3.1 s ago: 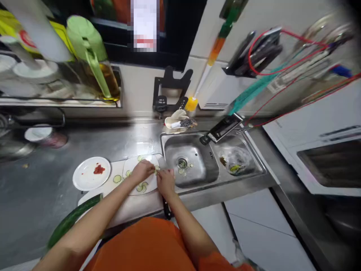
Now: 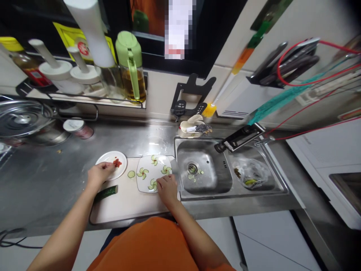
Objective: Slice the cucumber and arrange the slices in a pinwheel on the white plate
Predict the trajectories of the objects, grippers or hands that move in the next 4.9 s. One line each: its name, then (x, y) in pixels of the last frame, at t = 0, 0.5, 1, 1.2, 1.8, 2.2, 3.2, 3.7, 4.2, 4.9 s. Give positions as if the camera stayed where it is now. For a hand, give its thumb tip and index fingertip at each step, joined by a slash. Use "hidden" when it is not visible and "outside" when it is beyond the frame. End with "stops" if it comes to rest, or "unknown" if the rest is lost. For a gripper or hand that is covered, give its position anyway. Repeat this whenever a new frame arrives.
small red garnish piece: hidden (113, 168) (147, 183) (152, 184) stops
left hand: (113, 165)/(111, 167) (113, 170)/(112, 169) (147, 184)/(146, 182) (153, 187)/(152, 186) (152, 186)/(152, 185) (152, 185)/(152, 185) (151, 185)/(152, 186) (151, 185)/(152, 186) (151, 185)/(152, 186) (135, 184)/(135, 182)
right hand: (158, 181)/(157, 183) (157, 182)/(156, 182) (158, 183)/(156, 182) (155, 185)/(154, 185) (156, 185)/(154, 185) (155, 184)/(154, 185) (156, 183)/(155, 186) (155, 184)/(154, 186) (157, 184)/(155, 184) (173, 180)/(172, 176)

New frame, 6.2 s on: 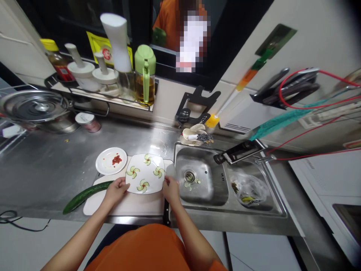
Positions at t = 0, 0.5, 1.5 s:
left hand: (131, 183)/(130, 179) (124, 181)/(124, 179) (125, 189)/(126, 184)
right hand: (166, 181)/(163, 177) (161, 182)/(159, 178) (152, 186)/(156, 177)

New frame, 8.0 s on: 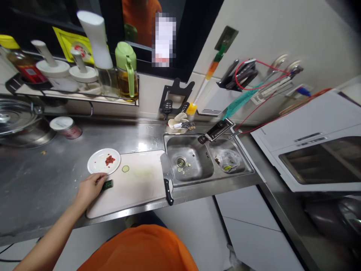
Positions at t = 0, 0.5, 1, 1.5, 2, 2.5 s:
plain white square plate: hidden hidden (224, 232) (162, 161) (151, 170) (145, 148)
small bunch of cucumber slices: hidden hidden (219, 236) (157, 160) (144, 166) (125, 175)
left hand: (105, 176)/(106, 175) (105, 176)/(107, 175) (105, 179)/(107, 178) (137, 171)/(135, 160) (150, 191)/(153, 177) (127, 175)/(128, 176)

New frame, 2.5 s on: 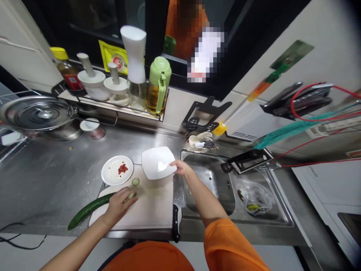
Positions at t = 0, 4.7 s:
long green cucumber: (91, 208) (145, 200)
left hand: (134, 196)/(135, 196) (149, 195)/(150, 189)
right hand: (169, 166)/(166, 162) (211, 260)/(212, 261)

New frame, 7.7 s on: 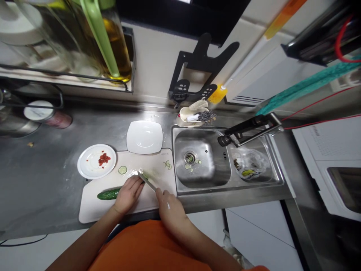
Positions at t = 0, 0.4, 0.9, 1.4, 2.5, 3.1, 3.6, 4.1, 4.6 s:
black-handled kitchen knife: (150, 183) (150, 183) (149, 180) (146, 177) (151, 184) (148, 180) (146, 177) (149, 181) (151, 183)
right hand: (165, 198)/(159, 195) (165, 197)/(159, 194) (163, 194)/(157, 191) (156, 187)/(152, 186) (165, 199)/(159, 196) (162, 194)/(156, 192) (157, 189)/(152, 185) (164, 197)/(157, 195) (165, 198)/(159, 198)

